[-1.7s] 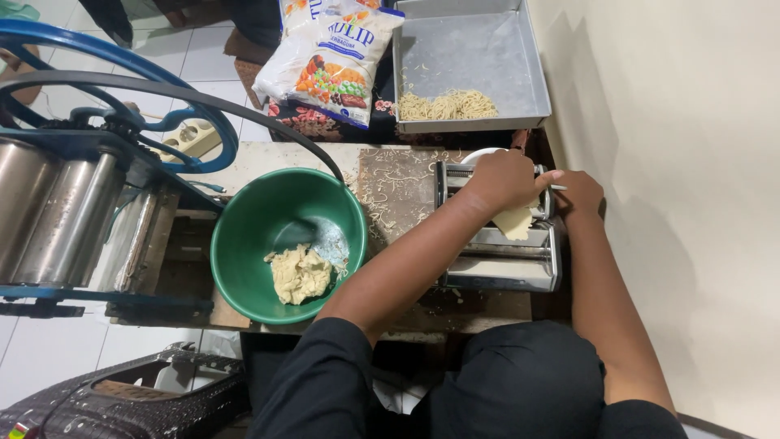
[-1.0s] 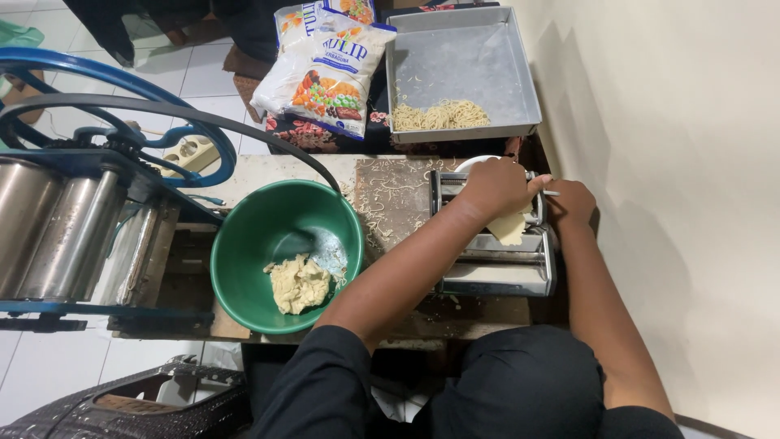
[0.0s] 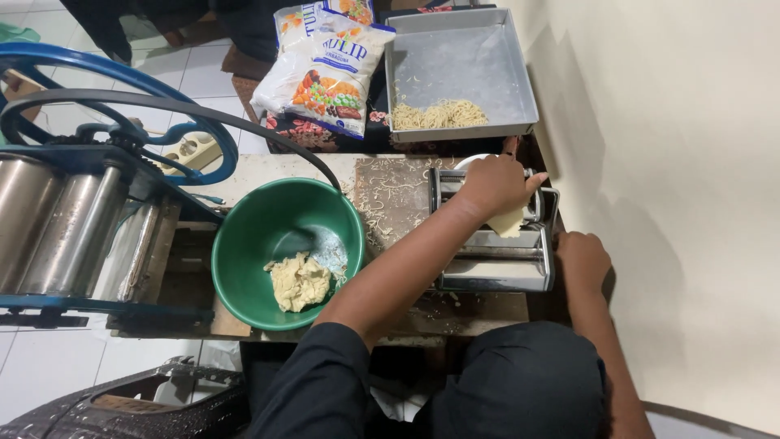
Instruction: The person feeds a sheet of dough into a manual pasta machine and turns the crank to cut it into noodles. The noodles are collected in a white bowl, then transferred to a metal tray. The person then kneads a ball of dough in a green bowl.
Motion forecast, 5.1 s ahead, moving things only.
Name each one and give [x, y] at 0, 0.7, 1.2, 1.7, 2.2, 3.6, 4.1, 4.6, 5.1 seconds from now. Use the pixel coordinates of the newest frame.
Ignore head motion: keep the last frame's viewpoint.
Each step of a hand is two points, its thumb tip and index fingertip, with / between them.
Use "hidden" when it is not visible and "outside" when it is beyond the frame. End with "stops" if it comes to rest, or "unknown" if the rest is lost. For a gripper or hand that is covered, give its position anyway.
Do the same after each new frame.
metal crank handle: [556, 210] [585, 215] [583, 155] [562, 153] [551, 187] [550, 189] [550, 191] [559, 211] [587, 194]
right hand: [564, 248]/[564, 255] [607, 244]/[614, 243] [615, 134]/[594, 126] [589, 129]/[568, 121] [552, 167]/[548, 186] [545, 174]/[545, 193] [546, 188]/[545, 202] [569, 243]/[567, 261] [621, 192]/[619, 212]

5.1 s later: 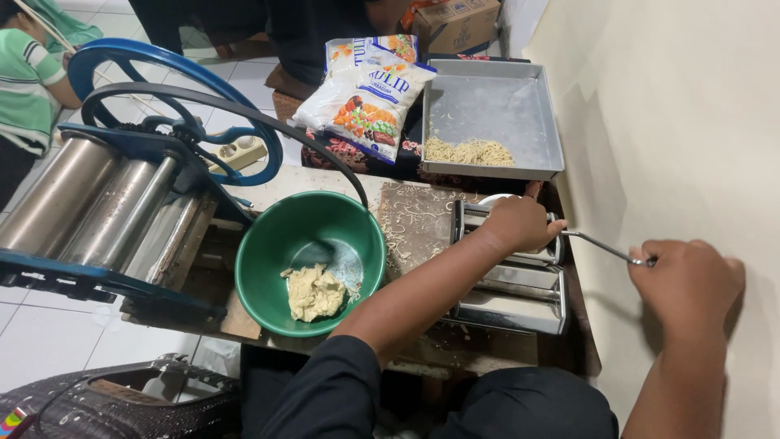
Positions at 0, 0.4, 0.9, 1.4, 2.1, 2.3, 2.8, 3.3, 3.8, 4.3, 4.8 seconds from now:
metal crank handle: [606, 248] [600, 208] [579, 208] [568, 232] [568, 238] stops
right hand: [640, 250]/[636, 269] [625, 180]/[643, 197] [597, 193]/[583, 191] [573, 206]/[568, 223] [559, 221]/[562, 244] stops

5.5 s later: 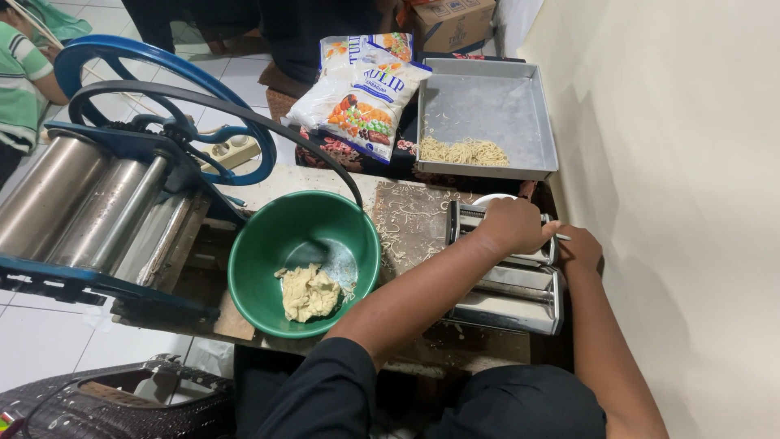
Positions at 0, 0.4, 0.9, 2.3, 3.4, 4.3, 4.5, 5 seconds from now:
metal crank handle: [563, 238] [562, 238] [562, 239] [602, 232] [572, 210] [562, 238] stops
right hand: [556, 221]/[556, 244] [555, 222]/[556, 245] [556, 234]/[555, 252] [652, 243]/[661, 252] [596, 194]/[580, 194] [557, 224]/[557, 246] [556, 230]/[556, 250] [562, 258]/[558, 275]

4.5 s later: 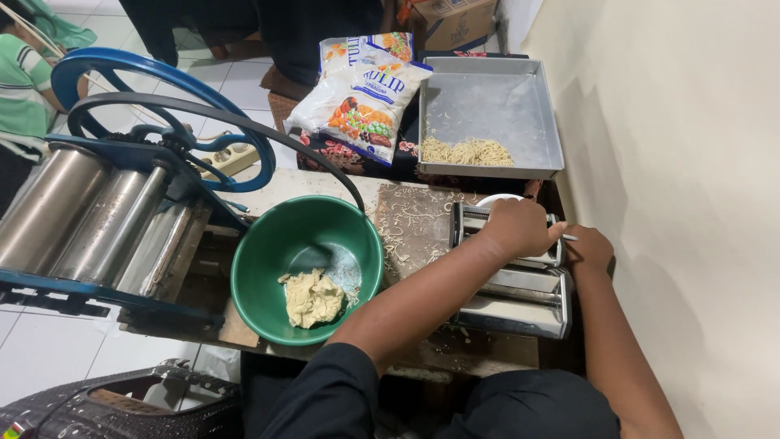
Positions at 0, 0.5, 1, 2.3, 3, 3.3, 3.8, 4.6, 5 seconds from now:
metal crank handle: [570, 238] [573, 237] [588, 273] [570, 235] [569, 237] [570, 239] [573, 250] [604, 251] [597, 208]
right hand: [563, 229]/[564, 250] [569, 259]/[566, 276] [592, 302]/[605, 328] [569, 217]/[565, 229] [561, 233]/[559, 240] [562, 234]/[559, 243] [576, 286]/[572, 294] [631, 264]/[640, 279] [624, 165]/[633, 176]

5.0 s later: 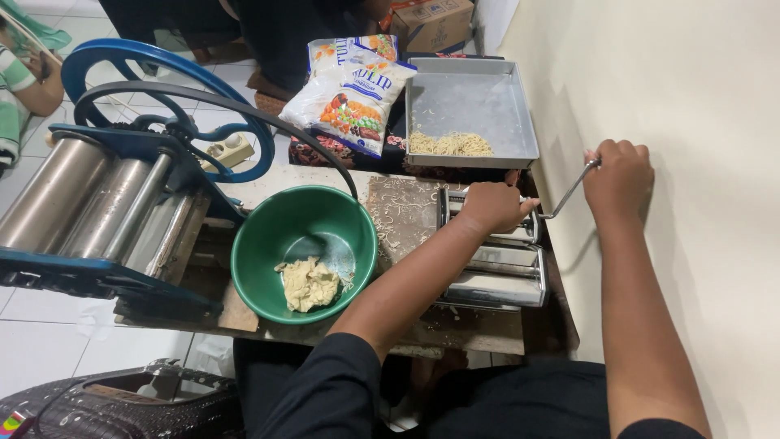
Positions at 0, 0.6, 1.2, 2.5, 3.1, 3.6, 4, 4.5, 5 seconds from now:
metal crank handle: [570, 190] [543, 218] [546, 220] [542, 231] [563, 268] stops
left hand: [538, 200]/[502, 221] [535, 205]/[507, 213] [535, 204]/[507, 214] [534, 202]/[505, 213] [532, 205]/[503, 213] [528, 205]/[501, 218] [529, 203]/[503, 217] [499, 197]/[493, 204] [453, 186]/[440, 188]
right hand: [593, 152]/[601, 162] [532, 214]/[533, 226] [535, 226]/[534, 235] [529, 257]/[529, 261] [537, 222]/[529, 212] [527, 204]/[521, 216] [528, 208]/[530, 225] stops

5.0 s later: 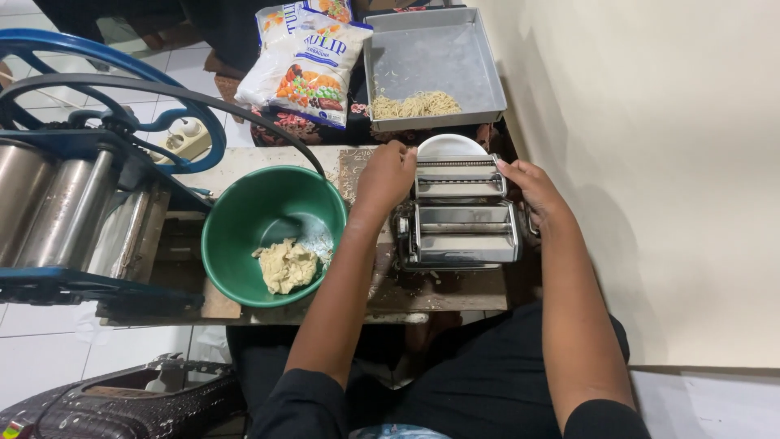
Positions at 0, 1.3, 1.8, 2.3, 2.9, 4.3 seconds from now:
left hand: [416, 149]/[406, 152] [424, 160]/[411, 173] [423, 160]/[414, 171] [426, 160]/[421, 173] [425, 162]/[416, 173] [512, 128]/[494, 133]
right hand: [494, 162]/[503, 179] [507, 159]/[517, 173] [510, 161]/[518, 177] [518, 162]/[525, 180] [512, 161]/[516, 180] [497, 156]/[502, 170]

